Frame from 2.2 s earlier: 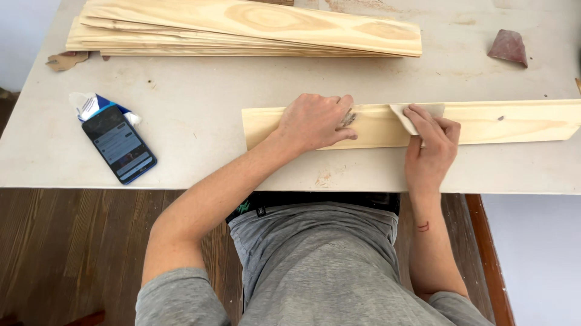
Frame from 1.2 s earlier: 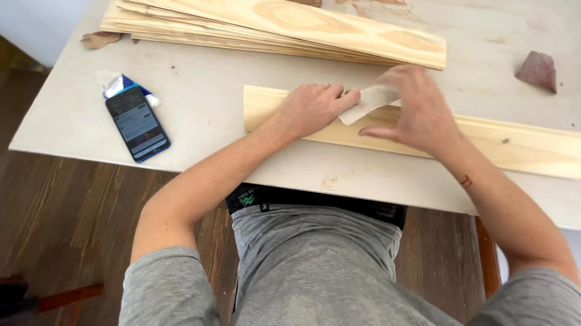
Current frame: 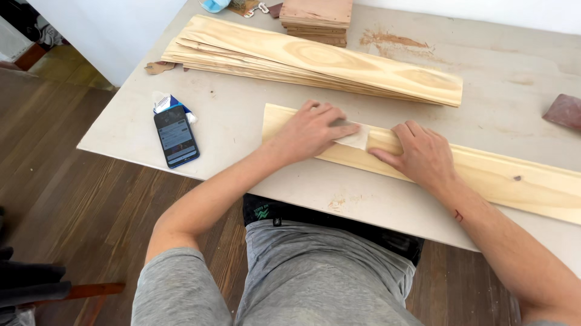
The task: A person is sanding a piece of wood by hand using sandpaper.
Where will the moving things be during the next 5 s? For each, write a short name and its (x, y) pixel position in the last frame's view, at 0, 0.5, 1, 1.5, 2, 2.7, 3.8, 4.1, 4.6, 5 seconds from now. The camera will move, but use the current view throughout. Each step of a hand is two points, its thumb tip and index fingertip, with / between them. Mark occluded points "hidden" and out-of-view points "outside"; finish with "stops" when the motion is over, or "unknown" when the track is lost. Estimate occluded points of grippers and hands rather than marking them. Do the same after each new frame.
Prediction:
pale sandpaper sheet: (350, 135) (354, 144) (344, 140) (298, 132) (290, 133) (277, 126) (286, 119) (259, 110) (327, 125) (269, 114)
pine plank with rough gray knot: (422, 159) (422, 164) (422, 168) (423, 171) (423, 168) (421, 169) (423, 165) (420, 164) (420, 162) (420, 167)
left hand: (334, 142)/(355, 128) (343, 148)/(363, 135) (339, 141)/(356, 133) (298, 135)/(311, 123) (287, 130)/(302, 123) (293, 131)/(309, 124) (300, 129)/(318, 122) (272, 120)/(289, 110) (336, 139)/(356, 132) (280, 126)/(295, 119)
right hand: (374, 153)/(397, 136) (370, 162)/(396, 142) (366, 160)/(396, 146) (367, 163)/(397, 151) (369, 164)/(408, 156) (369, 162)/(408, 155) (371, 161)/(410, 153) (369, 161)/(408, 151) stops

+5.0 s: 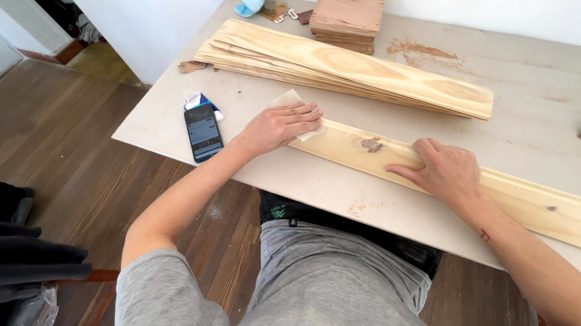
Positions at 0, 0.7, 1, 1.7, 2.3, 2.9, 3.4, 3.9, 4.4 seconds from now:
pale sandpaper sheet: (298, 115) (330, 121) (359, 128) (324, 139) (329, 181) stops
pine plank with rough gray knot: (445, 178) (446, 178) (445, 176) (434, 168) (449, 171) (419, 156) (403, 143) (395, 78) (451, 49)
left hand: (305, 128)/(321, 122) (334, 139)/(349, 134) (367, 145)/(382, 142) (323, 156)/(340, 150) (354, 174)/(371, 134) (348, 163)/(364, 118) (341, 151)/(356, 104) (346, 110)/(360, 49) (393, 87)/(394, 38)
right hand: (389, 170)/(428, 161) (391, 170)/(419, 154) (392, 170)/(420, 152) (388, 163)/(403, 142) (418, 194)/(419, 142) (401, 187)/(404, 132) (414, 174)/(420, 126) (415, 114)/(421, 60) (462, 81)/(471, 23)

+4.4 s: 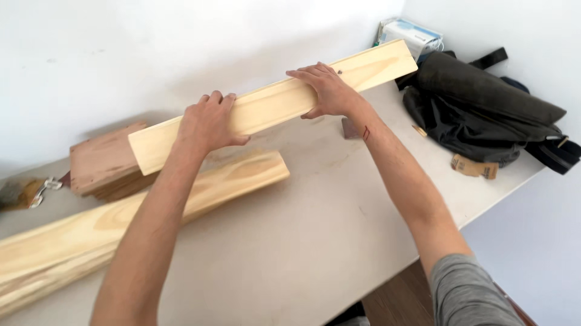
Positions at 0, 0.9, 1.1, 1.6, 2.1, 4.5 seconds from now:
pine plank with rough gray knot: (277, 103) (386, 73) (377, 79) (352, 92) (282, 132) (282, 132)
pine plank with oval grain: (113, 222) (113, 222) (113, 222) (113, 222) (120, 62) (290, 115)
left hand: (249, 142)/(232, 98) (349, 101)/(346, 67) (344, 103)/(339, 76) (323, 116)/(319, 91) (303, 125)/(298, 102) (173, 286)/(174, 273)
right hand: (304, 120)/(288, 73) (404, 101)/(406, 57) (395, 105)/(396, 66) (369, 113)/(372, 77) (369, 88)/(377, 62) (210, 149)/(197, 128)

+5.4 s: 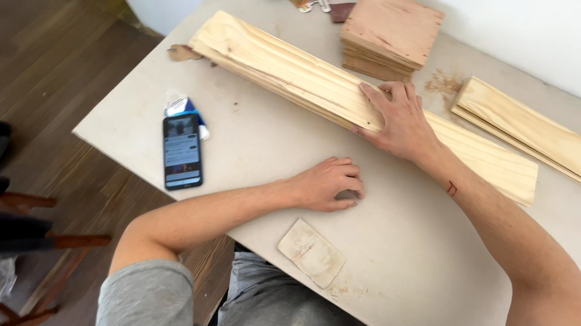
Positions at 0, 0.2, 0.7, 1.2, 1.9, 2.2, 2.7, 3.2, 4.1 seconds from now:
pine plank with long dark crack: (354, 104) (382, 91) (410, 84) (397, 89) outside outside outside hidden hidden
pine plank with gray streaks: hidden (201, 179) (201, 179) (201, 179) (201, 179) (414, 110) (409, 112) outside (406, 79)
left hand: (355, 202)/(358, 197) (335, 201)/(339, 196) (259, 254)/(261, 247) (253, 253)/(254, 249) (355, 193)/(358, 185) (388, 212)/(390, 209) (349, 207)/(351, 202) (359, 226)/(361, 223) (442, 276)/(470, 263)
right hand: (355, 130)/(363, 88) (372, 127)/(382, 71) (395, 109)/(381, 58) (398, 113)/(381, 75) (380, 129)/(403, 82) (394, 134)/(421, 93) (404, 152)/(421, 97) outside (428, 155)/(439, 106)

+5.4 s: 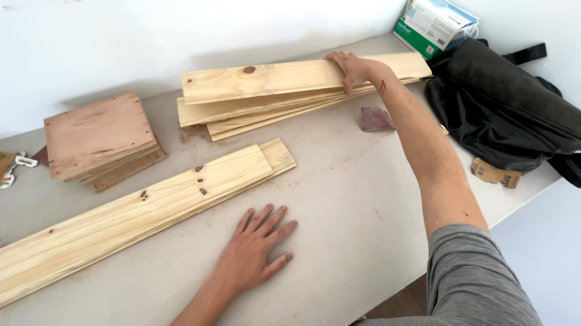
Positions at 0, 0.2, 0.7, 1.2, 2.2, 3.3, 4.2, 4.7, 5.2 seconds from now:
pine plank with large brown knot: (309, 76) (322, 74) (429, 131) (429, 131) hidden hidden hidden hidden hidden
pine plank with several small knots: (113, 220) (113, 220) (113, 220) (216, 167) (313, 92) (442, 123) (442, 123) hidden hidden
pine plank with mottled gray patch: hidden hidden hidden hidden (134, 246) (254, 163) (401, 142) (547, 142) (500, 118)
left hand: (290, 255)/(296, 223) (295, 251)/(301, 220) (344, 254)/(356, 229) (376, 253)/(395, 234) (289, 271)/(294, 239) (365, 276)/(381, 254) (374, 283)/(395, 259) (375, 285)/(396, 261) (358, 270)/(377, 244)
right hand: (349, 95)/(327, 57) (356, 92)/(331, 60) (325, 122)/(316, 90) (270, 162)/(270, 121) (344, 93)/(318, 67) (272, 185)/(274, 137) (429, 156)/(427, 104) (575, 176)/(565, 122) (434, 123)/(432, 79)

